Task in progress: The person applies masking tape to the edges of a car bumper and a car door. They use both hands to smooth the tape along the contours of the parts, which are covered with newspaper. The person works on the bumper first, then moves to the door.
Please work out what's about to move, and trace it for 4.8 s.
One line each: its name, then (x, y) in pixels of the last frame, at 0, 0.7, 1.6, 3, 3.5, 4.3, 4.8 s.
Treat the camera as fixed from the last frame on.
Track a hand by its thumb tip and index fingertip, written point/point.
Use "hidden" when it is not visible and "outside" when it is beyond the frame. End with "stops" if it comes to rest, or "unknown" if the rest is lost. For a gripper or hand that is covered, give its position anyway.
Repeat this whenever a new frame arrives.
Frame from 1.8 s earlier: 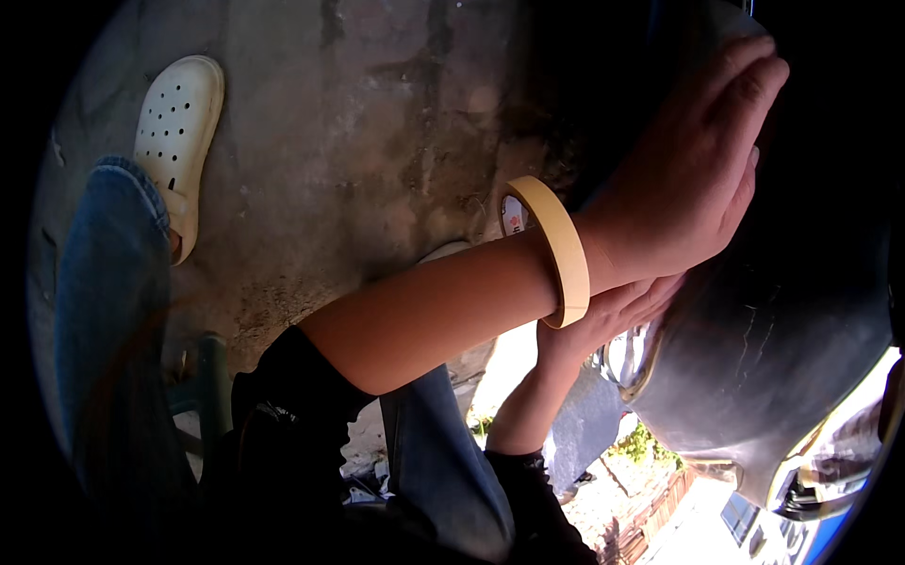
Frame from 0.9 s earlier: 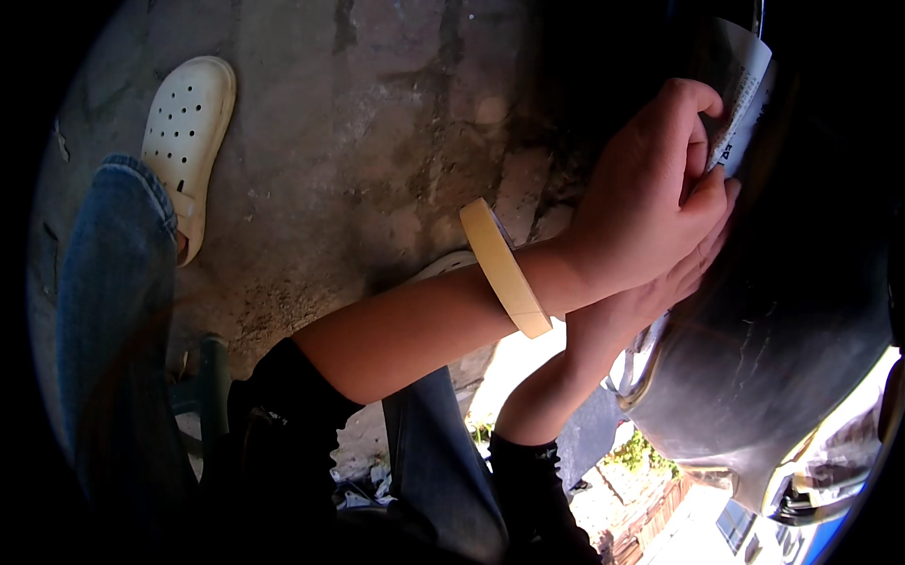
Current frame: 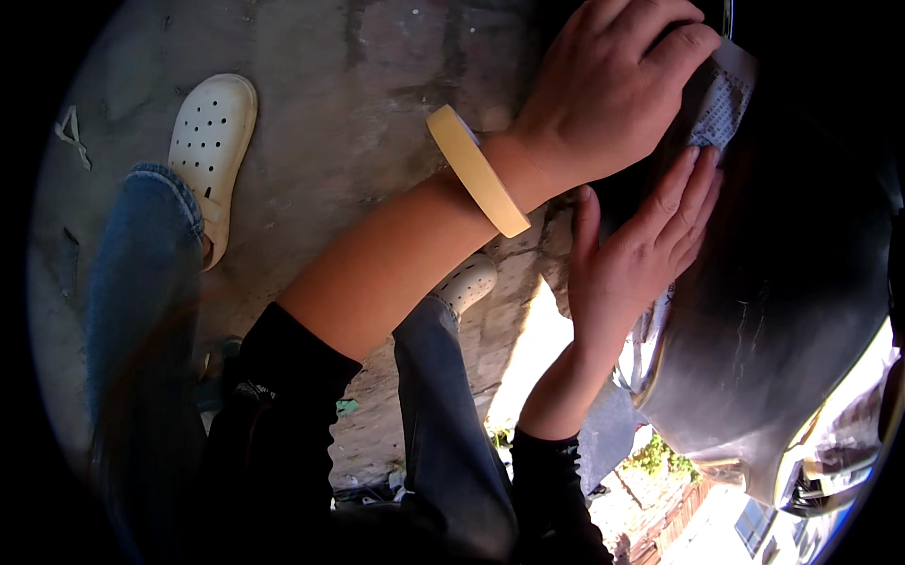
roll of yellow masking tape: (478, 171) (365, 394) outside hidden hidden hidden hidden
folded newspaper strip: (714, 127) (633, 201) (633, 201) (633, 201) (633, 201) (670, 122) (670, 197)
left hand: (673, 71)/(679, 19) (529, 329)/(544, 322) outside unknown
right hand: (591, 180)/(694, 149) (451, 554)/(484, 537) outside outside outside (596, 182)/(632, 206) (575, 281)/(590, 297)

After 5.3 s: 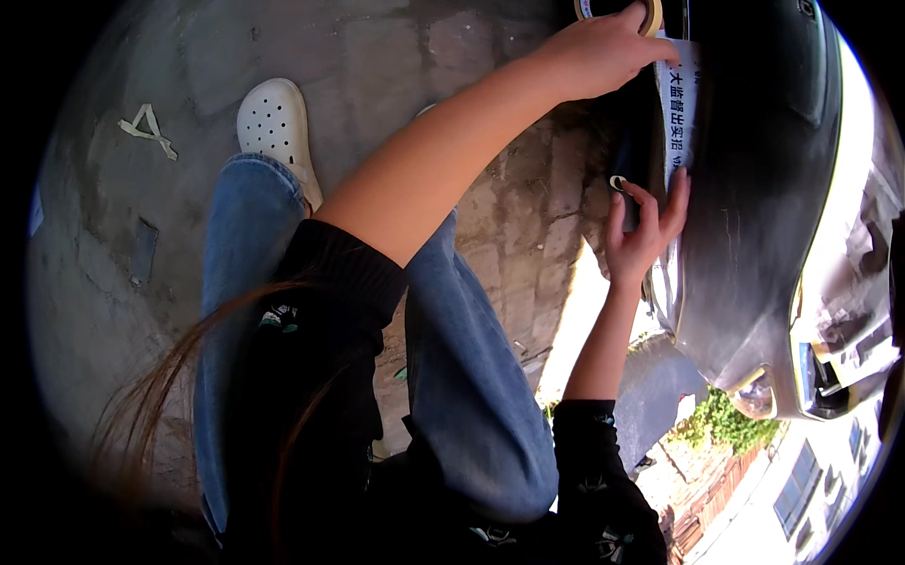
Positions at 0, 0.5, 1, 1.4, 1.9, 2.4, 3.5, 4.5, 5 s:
roll of yellow masking tape: (619, 11) outside outside outside (619, 5) (602, 0) (602, 18) (524, 558) outside
folded newspaper strip: (676, 134) (689, 116) (680, 84) (683, 95) (685, 91) (688, 185) (684, 173) (632, 157) (632, 157)
short piece of masking tape: (617, 182) (628, 122) (686, 51) (689, 48) (691, 48) hidden hidden hidden hidden
left hand: (642, 58)/(676, 47) (676, 52)/(669, 38) (680, 46)/(674, 20) (687, 61)/(693, 45) (695, 51)/(692, 43) (688, 32)/outside (691, 47)/(669, 13) outside/(570, 539) outside
right hand: (618, 193)/(629, 186) (627, 142)/(643, 125) (673, 79)/(689, 63) (708, 81)/(689, 48) (708, 80)/(690, 52) (700, 74)/(690, 52) (617, 166)/(658, 141) (523, 544)/(581, 559) outside

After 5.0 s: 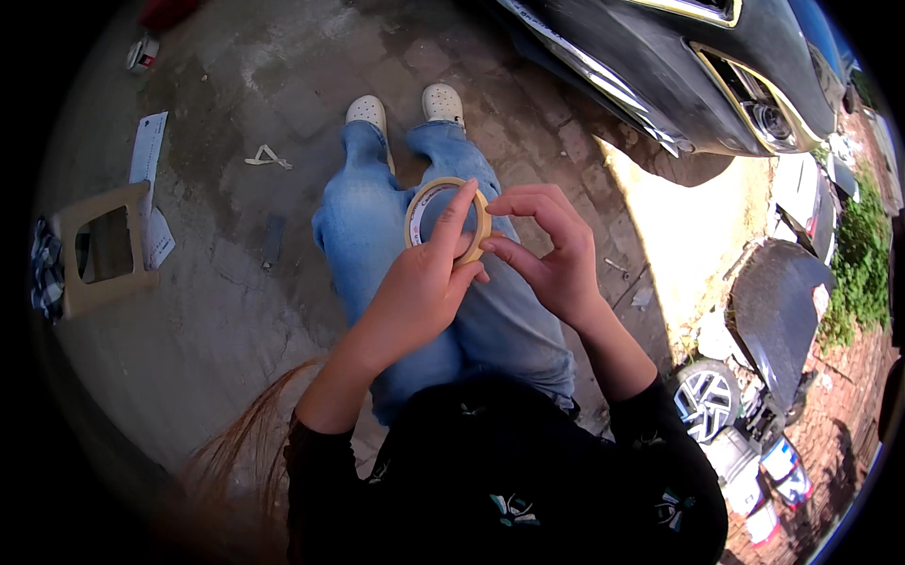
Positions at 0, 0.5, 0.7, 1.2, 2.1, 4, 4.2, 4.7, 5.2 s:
roll of yellow masking tape: (448, 222) (444, 314) (446, 320) (465, 324) (439, 324) hidden (488, 194) (541, 123) (566, 92)
folded newspaper strip: (580, 65) (580, 65) (580, 65) (580, 65) (580, 65) (580, 65) (580, 65) (592, 62) (608, 47)
short piece of masking tape: hidden hidden hidden hidden hidden (524, 273) (539, 242) hidden hidden
left hand: (476, 264)/(471, 181) (472, 343)/(459, 271) (475, 350)/(461, 282) (497, 354)/(485, 285) (479, 353)/(466, 287) (493, 253)/(499, 247) (468, 164)/(475, 158) (579, 83)/(574, 80) (590, 68)/(585, 69)
right hand: (493, 239)/(497, 213) (486, 322)/(496, 310) (487, 341)/(498, 324) (503, 337)/(525, 325) (505, 340)/(507, 342) (539, 294)/(553, 289) (551, 242)/(569, 241) (591, 100)/(604, 116) (592, 74)/(594, 97)

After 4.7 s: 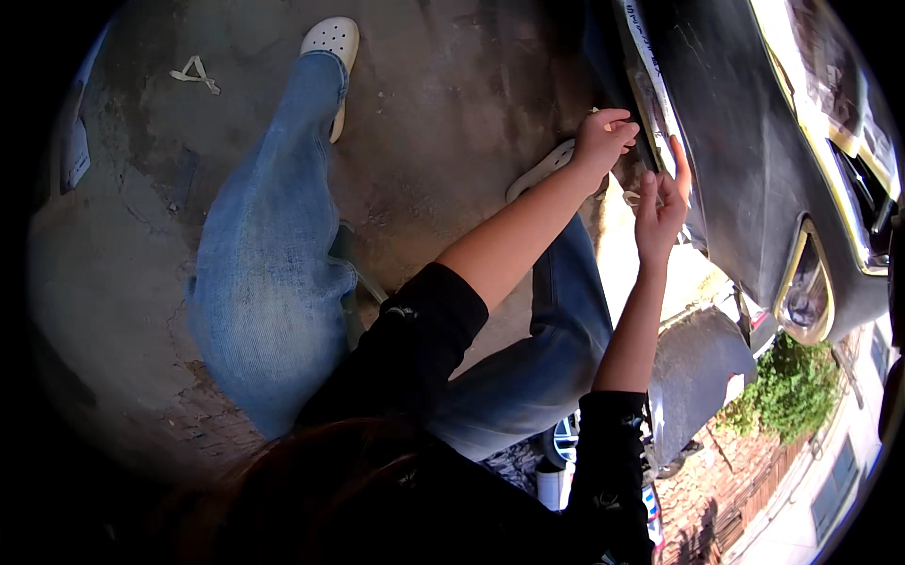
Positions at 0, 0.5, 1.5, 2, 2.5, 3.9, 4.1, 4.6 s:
roll of yellow masking tape: (568, 177) (612, 119) (605, 84) (613, 81) (613, 80) (606, 72) (615, 70) (616, 70)
folded newspaper strip: (656, 92) (658, 70) (653, 38) (651, 29) (652, 29) (659, 19) (674, 13) (670, 8)
left hand: (639, 127)/(633, 115) (661, 113)/(654, 108) (669, 93)/(653, 91) (665, 93)/(657, 95) (670, 85)/(653, 79) (664, 75)/(654, 78) (648, 60)/(658, 70) (674, 91)/(659, 78)
right hand: (646, 172)/(647, 196) (671, 144)/(649, 163) (650, 126)/(646, 118) (631, 125)/(638, 109) (623, 133)/(634, 133) (653, 115)/(673, 107) (665, 112)/(679, 107) (671, 127)/(679, 132)

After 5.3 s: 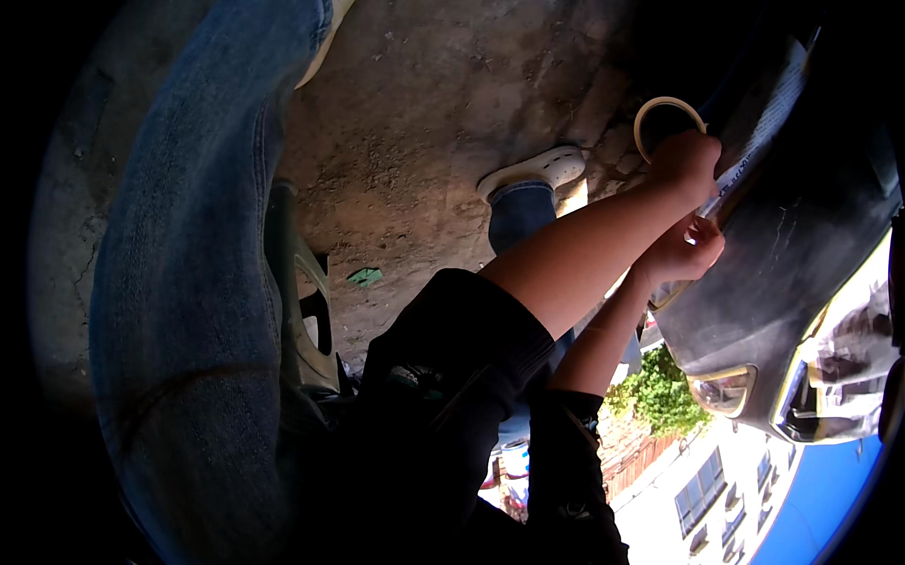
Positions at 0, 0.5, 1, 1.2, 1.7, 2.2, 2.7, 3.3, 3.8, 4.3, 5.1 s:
roll of yellow masking tape: (670, 131) (673, 136) (669, 136) (672, 139) (670, 138) (676, 143) (670, 138) (675, 139) (636, 120) (621, 200) (603, 195)
left hand: (709, 193)/(705, 173) (711, 196)/(705, 174) (712, 192)/(704, 174) (711, 182)/(705, 178) (710, 189)/(704, 172) (710, 193)/(708, 178) (713, 191)/(707, 176) (719, 176)/(709, 185) (685, 160)/(685, 158) (630, 250)/(624, 257) (627, 221)/(630, 212)
right hand: (690, 203)/(693, 224) (701, 195)/(704, 221) (708, 210)/(714, 213) (706, 212)/(715, 216) (713, 217)/(710, 220) (715, 203)/(716, 208) (697, 200)/(702, 207) (693, 199)/(704, 206) (690, 188)/(705, 200) (652, 231)/(663, 211) (662, 246)/(658, 249)

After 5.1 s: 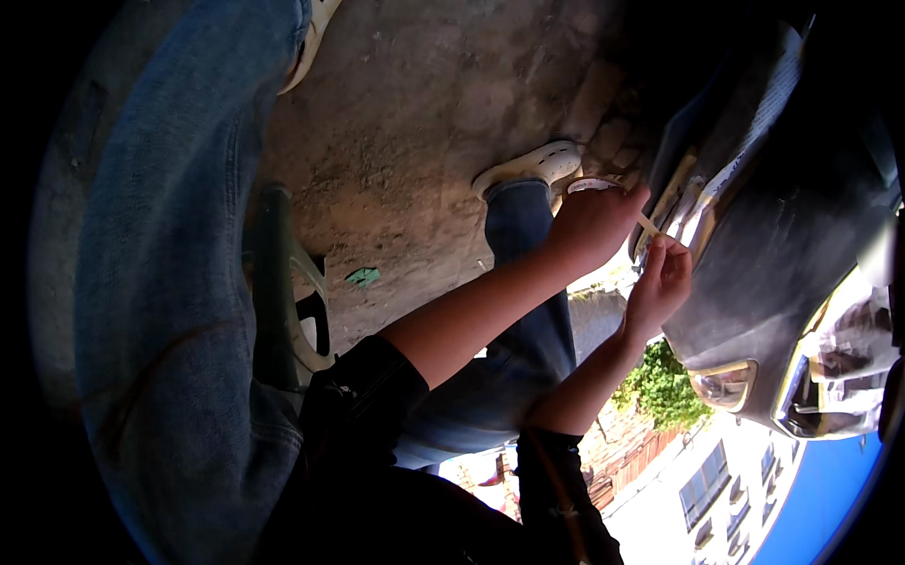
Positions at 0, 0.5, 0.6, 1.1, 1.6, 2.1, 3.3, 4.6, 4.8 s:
roll of yellow masking tape: (597, 189) (597, 185) (597, 185) (598, 181) (616, 184) (625, 177) (628, 172) (650, 163) (650, 162)
short piece of masking tape: (649, 226) (636, 209) (656, 209) (668, 195) (684, 167) (688, 164) (705, 195) (690, 160) (690, 160)
left hand: (622, 214)/(624, 206) (611, 186)/(614, 184) (579, 161)/(581, 160) (662, 194)/(660, 189) (675, 176)/(671, 174) (675, 173)/(673, 170) (687, 176)/(689, 183) (705, 188)/(693, 191) (702, 192)/(694, 192)
right hand: (659, 239)/(655, 242) (648, 221)/(642, 224) (669, 226)/(661, 227) (679, 213)/(679, 213) (684, 190)/(691, 195) (683, 184)/(691, 195) (641, 214)/(674, 200) (629, 220)/(659, 207) (628, 223)/(655, 210)

